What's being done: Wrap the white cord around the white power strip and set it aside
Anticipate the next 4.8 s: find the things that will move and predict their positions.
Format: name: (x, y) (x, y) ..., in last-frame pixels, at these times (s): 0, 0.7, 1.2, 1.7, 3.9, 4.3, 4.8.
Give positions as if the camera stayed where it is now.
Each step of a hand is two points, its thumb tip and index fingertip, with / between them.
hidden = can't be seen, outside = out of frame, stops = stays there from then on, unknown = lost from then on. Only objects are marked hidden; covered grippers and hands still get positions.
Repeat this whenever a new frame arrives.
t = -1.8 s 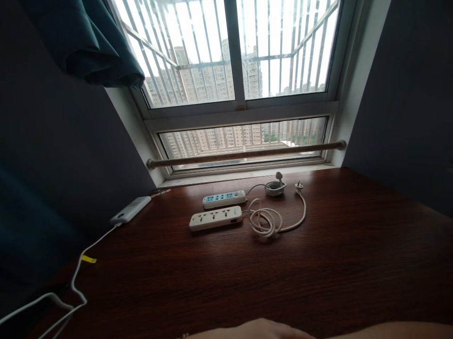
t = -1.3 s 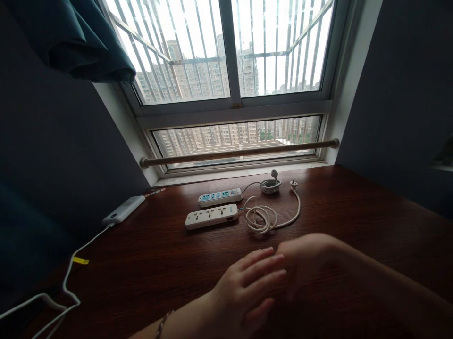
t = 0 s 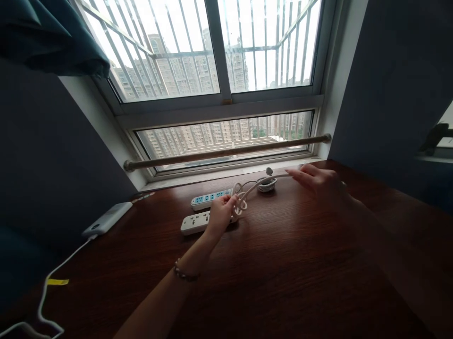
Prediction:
white power strip with white cord: (205, 221) (206, 223) (204, 223) (215, 221) (198, 222) (211, 222) (211, 222)
left hand: (238, 194)/(240, 203) (249, 201)/(246, 209) (245, 204)/(249, 199) (229, 205)/(224, 204) (244, 228)/(243, 229) (234, 230)/(232, 231) (198, 219)/(194, 226)
right hand: (298, 180)/(288, 172) (258, 207)/(256, 210) (252, 202)/(251, 210) (252, 216)/(250, 214) unknown

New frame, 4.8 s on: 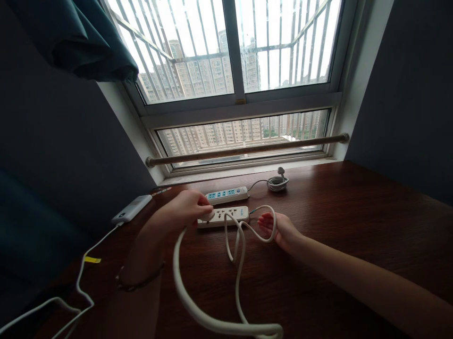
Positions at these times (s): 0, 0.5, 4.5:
left hand: (213, 211)/(209, 218) (218, 182)/(221, 170) (239, 197)/(245, 197)
right hand: (268, 214)/(264, 216) (267, 200)/(261, 204) (249, 198)/(246, 174)

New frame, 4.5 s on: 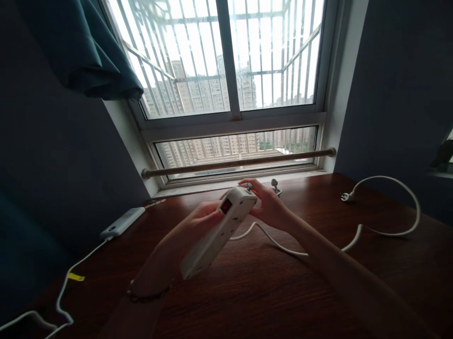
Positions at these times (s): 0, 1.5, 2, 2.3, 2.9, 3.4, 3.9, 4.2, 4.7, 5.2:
white power strip with white cord: (218, 232) (201, 198) (223, 194) (234, 205) (248, 215) (226, 192) (240, 207) (254, 226) (276, 245) (248, 200)
left hand: (230, 208)/(237, 209) (205, 184)/(212, 192) (229, 213)/(221, 186) (235, 217)/(236, 191) (239, 223)/(247, 195) (226, 205)/(214, 180) (232, 217)/(231, 199) (245, 226)/(252, 211) (254, 233)/(265, 221) (248, 218)/(237, 192)
right hand: (241, 210)/(238, 187) (236, 237)/(239, 228) (244, 241)/(242, 224) (251, 215)/(254, 205) (267, 185)/(265, 195) (257, 233)/(260, 224) (250, 225)/(257, 227) (249, 228)/(260, 217) (264, 220)/(267, 214) (259, 201)/(263, 203)

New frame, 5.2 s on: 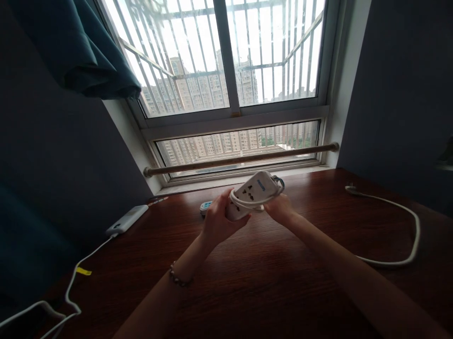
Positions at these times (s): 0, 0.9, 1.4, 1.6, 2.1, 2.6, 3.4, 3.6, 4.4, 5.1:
white power strip with white cord: (248, 197) (223, 195) (247, 215) (251, 217) (264, 231) (254, 198) (214, 196) (226, 201) (256, 212) (271, 232)
left hand: (247, 214)/(235, 189) (229, 204)/(212, 199) (237, 222)/(241, 204) (239, 220)/(248, 202) (253, 231)/(254, 210) (253, 217)/(239, 192) (222, 198)/(223, 203) (234, 206)/(231, 208) (240, 218)/(250, 200) (246, 220)/(261, 212)
right hand: (259, 198)/(263, 200) (261, 221)/(264, 227) (262, 208)/(266, 212) (260, 206)/(267, 206) (264, 198)/(263, 193) (253, 209)/(254, 204) (272, 186)/(281, 189) (272, 187)/(281, 189) (267, 200)/(274, 203) (263, 199)/(261, 196)

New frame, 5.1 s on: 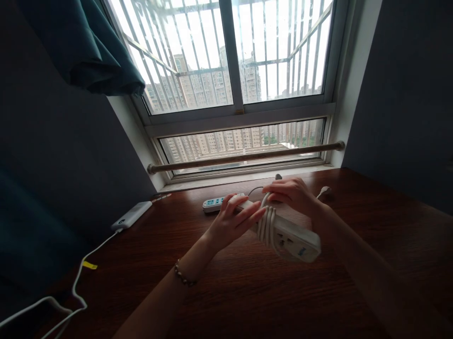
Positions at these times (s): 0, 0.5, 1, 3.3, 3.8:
white power strip with white cord: (275, 232) (245, 181) (231, 188) (196, 181) (220, 197)
left hand: (249, 218)/(265, 211) (255, 209)/(240, 185) (239, 198)/(237, 197) (202, 186)/(203, 188) (220, 198)/(225, 203)
right hand: (267, 198)/(265, 194) (265, 196)/(270, 187) (268, 195)/(275, 195) (275, 203)/(269, 206) (304, 179)/(294, 167)

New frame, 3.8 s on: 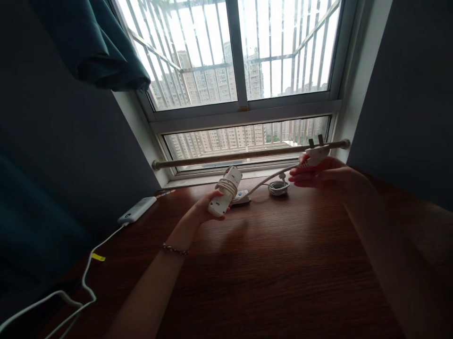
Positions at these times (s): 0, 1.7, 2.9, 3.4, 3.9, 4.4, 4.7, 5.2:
white power strip with white cord: (225, 192) (253, 186) (252, 191) (244, 192) (246, 190) (252, 191) (253, 192) (246, 188)
left hand: (225, 194)/(230, 199) (249, 213)/(253, 199) (252, 201)/(260, 201) (248, 201)/(255, 199) (257, 212)/(255, 193) (262, 225)/(265, 197) (264, 226)/(271, 204) (258, 204)/(254, 191)
right hand: (311, 175)/(301, 163) (269, 184)/(270, 187) (288, 171)/(281, 176) (259, 206)/(266, 218) (257, 215)/(268, 224) (258, 220)/(271, 230) (259, 215)/(272, 230) (257, 199)/(265, 196)

